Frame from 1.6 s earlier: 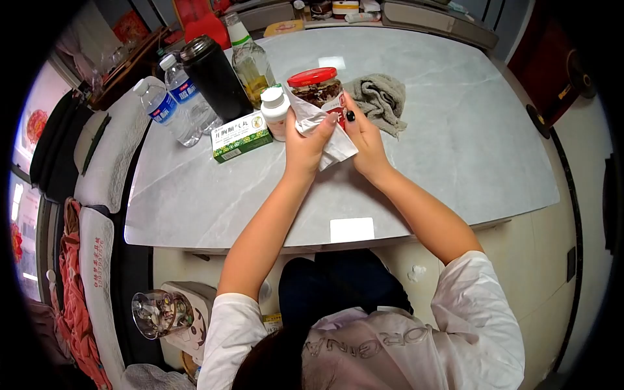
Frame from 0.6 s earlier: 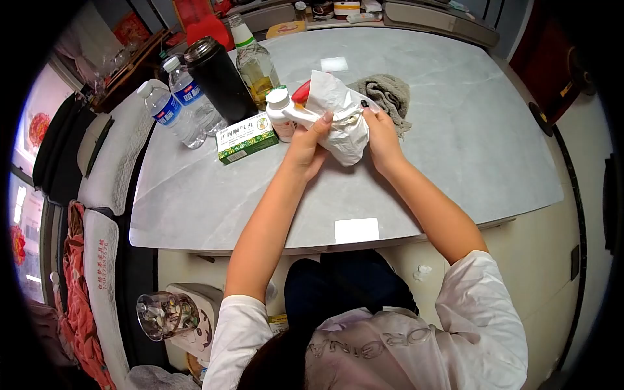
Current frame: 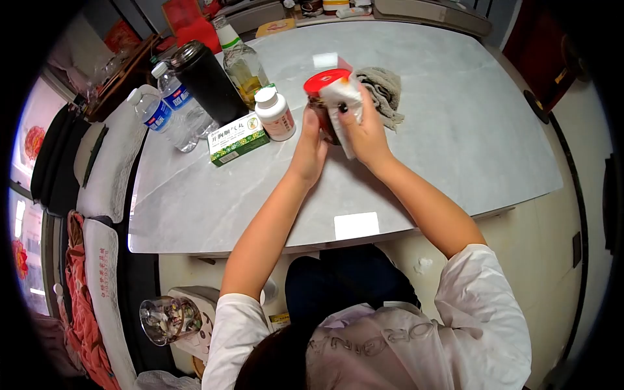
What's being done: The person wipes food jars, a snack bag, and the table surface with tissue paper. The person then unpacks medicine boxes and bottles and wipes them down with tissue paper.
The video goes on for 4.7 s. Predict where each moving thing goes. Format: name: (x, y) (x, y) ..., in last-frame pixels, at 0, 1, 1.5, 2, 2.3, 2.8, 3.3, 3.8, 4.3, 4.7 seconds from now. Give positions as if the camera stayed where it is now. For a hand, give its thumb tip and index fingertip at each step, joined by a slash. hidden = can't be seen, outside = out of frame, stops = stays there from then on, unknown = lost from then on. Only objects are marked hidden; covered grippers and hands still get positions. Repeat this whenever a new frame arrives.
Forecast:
red-lidded glass sauce jar: (328, 101) (329, 113) (316, 114) (326, 118) (326, 103) (323, 111) (310, 107) (326, 112) (321, 112) (339, 120)
stained white tissue: (345, 107) (358, 97) (344, 108) (366, 107) (344, 111) (356, 102) (367, 96) (357, 98) (351, 106) (361, 94)
left hand: (312, 111)/(325, 94) (351, 132)/(324, 104) (323, 123)/(320, 107) (319, 124)/(314, 102) (314, 117)/(313, 99) (329, 122)/(312, 100) (298, 111)/(300, 97) (339, 127)/(328, 109) (328, 122)/(318, 103) (356, 136)/(333, 107)
right hand: (341, 108)/(352, 80) (361, 100)/(339, 114) (338, 123)/(337, 102) (351, 122)/(338, 114) (339, 128)/(348, 95) (370, 95)/(341, 89) (396, 78)/(355, 63) (348, 103)/(331, 106) (342, 114)/(326, 107) (358, 101)/(336, 106)

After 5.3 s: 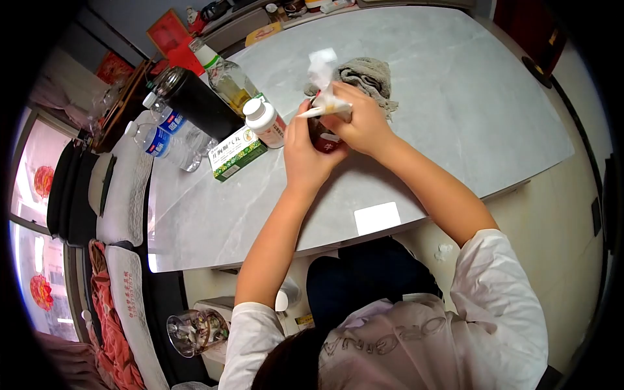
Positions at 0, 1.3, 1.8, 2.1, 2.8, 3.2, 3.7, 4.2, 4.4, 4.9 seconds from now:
red-lidded glass sauce jar: (325, 129) (326, 122) (317, 116) (321, 112) (314, 111) (307, 111) (304, 110) (309, 112) (319, 116) (309, 115)
stained white tissue: (325, 93) (327, 92) (329, 85) (364, 72) (361, 65) (337, 111) (334, 106) (321, 97) stops
left hand: (346, 144)/(312, 104) (344, 140)/(316, 107) (333, 131)/(301, 104) (335, 130)/(298, 99) (331, 128)/(292, 100) (328, 126)/(288, 99) (319, 128)/(281, 96) (320, 131)/(289, 99) (330, 137)/(302, 103) (330, 128)/(294, 107)
right hand: (329, 107)/(328, 88) (332, 97)/(321, 87) (342, 80)/(324, 78) (381, 60)/(348, 51) (375, 60)/(378, 57) (342, 101)/(327, 84) (341, 112)/(323, 88) (332, 107)/(321, 91) stops

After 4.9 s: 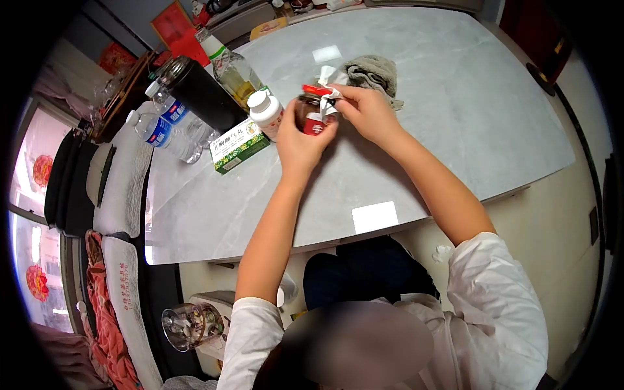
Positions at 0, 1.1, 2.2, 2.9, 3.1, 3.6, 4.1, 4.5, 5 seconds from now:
red-lidded glass sauce jar: (315, 110) (316, 124) (306, 104) (308, 114) (306, 111) (306, 111) (299, 105) (311, 111) (311, 108)
stained white tissue: (330, 90) (331, 80) (351, 70) (346, 86) (334, 82) (328, 89) (323, 93) (332, 86) (315, 92)
left hand: (335, 124)/(300, 101) (306, 125)/(319, 112) (328, 122)/(282, 89) (317, 121)/(293, 88) (321, 116)/(288, 91) (326, 117)/(304, 97) (329, 117)/(284, 91) (321, 120)/(300, 97) (326, 117)/(287, 90)
right hand: (338, 102)/(330, 89) (344, 96)/(330, 82) (377, 64)/(349, 58) (346, 81)/(337, 70) (344, 93)/(341, 78) (335, 104)/(325, 93) (335, 111)/(326, 98) (337, 93)/(321, 90) (330, 103)/(321, 83)

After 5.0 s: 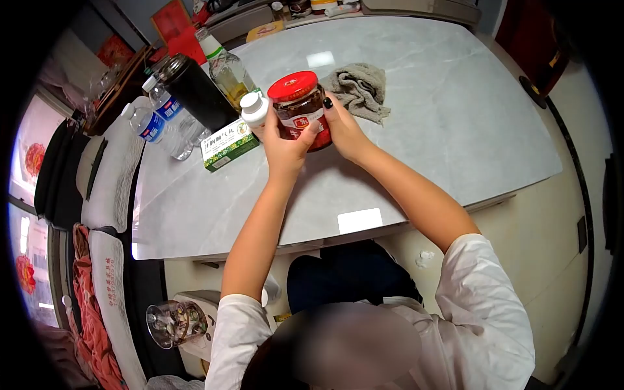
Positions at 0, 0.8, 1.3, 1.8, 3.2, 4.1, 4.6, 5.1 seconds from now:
red-lidded glass sauce jar: (300, 110) (306, 104) (308, 119) (306, 109) (285, 110) stops
stained white tissue: (305, 96) (279, 105) (255, 148) (233, 197) (249, 337) (264, 333) (264, 333) hidden
soft tissue pack: hidden hidden hidden hidden (244, 305) (244, 305) (240, 303) (236, 316)
left hand: (314, 120)/(279, 93) (280, 107)/(296, 95) (293, 116)/(309, 130) (224, 177)/(244, 178) (255, 330)/(248, 329) (266, 343)/(249, 352) (246, 312)/(242, 315) (232, 322)/(231, 319)
right hand: (319, 106)/(311, 88) (316, 119)/(313, 84) (322, 139)/(313, 87) (314, 121)/(314, 80) (301, 129)/(333, 74) (283, 335)/(262, 317) (282, 335)/(267, 318) (281, 316)/(271, 299)

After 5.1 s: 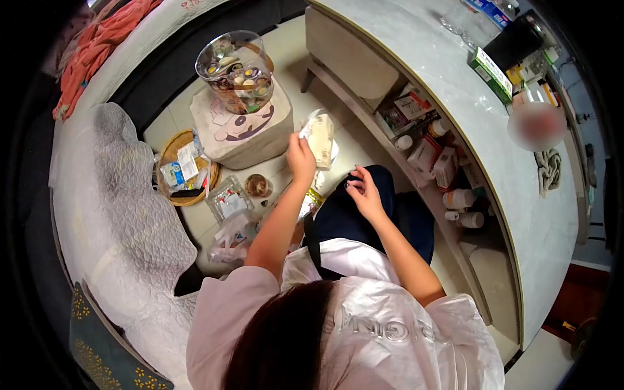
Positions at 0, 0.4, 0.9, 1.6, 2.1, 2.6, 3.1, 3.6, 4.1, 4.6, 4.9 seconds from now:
soft tissue pack: (319, 138) (324, 150) (321, 148) (321, 136) (321, 136) (321, 136) (321, 136) (321, 136) hidden hidden hidden
white tissue sheet: hidden (336, 139) (335, 146) (352, 148) (343, 172) (336, 179) (364, 168) (475, 154) (576, 191) (570, 188) (567, 190)
clear plastic chili sauce jar: (257, 186) (257, 186) (257, 186) (257, 186) (257, 186) (264, 180) (336, 156) (464, 134) (574, 172) (571, 170) (570, 160)
left hand: (304, 138)/(303, 135) (331, 159)/(332, 149) (336, 168)/(327, 146) (314, 162)/(295, 143) (273, 186)/(242, 177) (274, 185)/(246, 175) (340, 161)/(310, 126) (447, 104)/(450, 89) (587, 155)/(577, 122) (578, 176)/(580, 151) (575, 137)/(573, 129)
right hand: (347, 188)/(356, 167) (337, 153)/(342, 152) (339, 146)/(339, 145) (367, 153)/(368, 144) (349, 176)/(350, 168) (344, 182)/(343, 174) (368, 174)/(363, 148) (443, 175)/(474, 132) (563, 197)/(580, 175) (561, 191)/(571, 173) (577, 198)/(573, 181)

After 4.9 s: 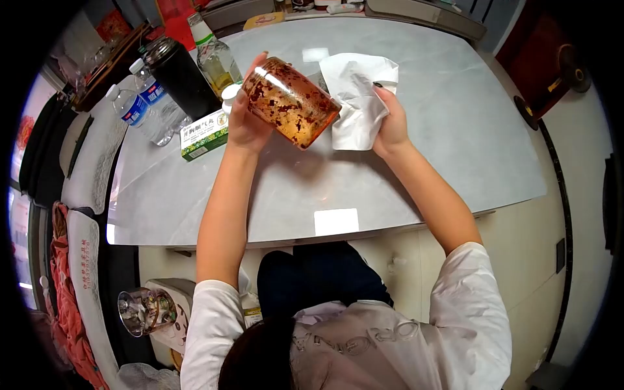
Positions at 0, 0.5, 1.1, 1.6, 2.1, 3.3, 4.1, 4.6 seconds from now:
white tissue sheet: (358, 99) (350, 120) (366, 148) (341, 151) (371, 89) (364, 97) (410, 97) (349, 90)
clear plastic chili sauce jar: (291, 102) (325, 101) (332, 92) (320, 96) (337, 103) (346, 119) (359, 111) (344, 120)
left hand: (245, 93)/(267, 58) (298, 87)/(274, 73) (324, 108)/(291, 72) (333, 115)/(311, 85) (347, 121)/(313, 82) (354, 147)/(332, 90) (356, 141)/(336, 89) (355, 141)/(330, 89)
right hand: (378, 84)/(354, 74) (328, 128)/(341, 91) (373, 87)/(331, 94) (366, 96)/(341, 96) (375, 98)/(345, 95) (380, 114)/(363, 87) (428, 82)/(417, 77) (367, 107)/(352, 91)

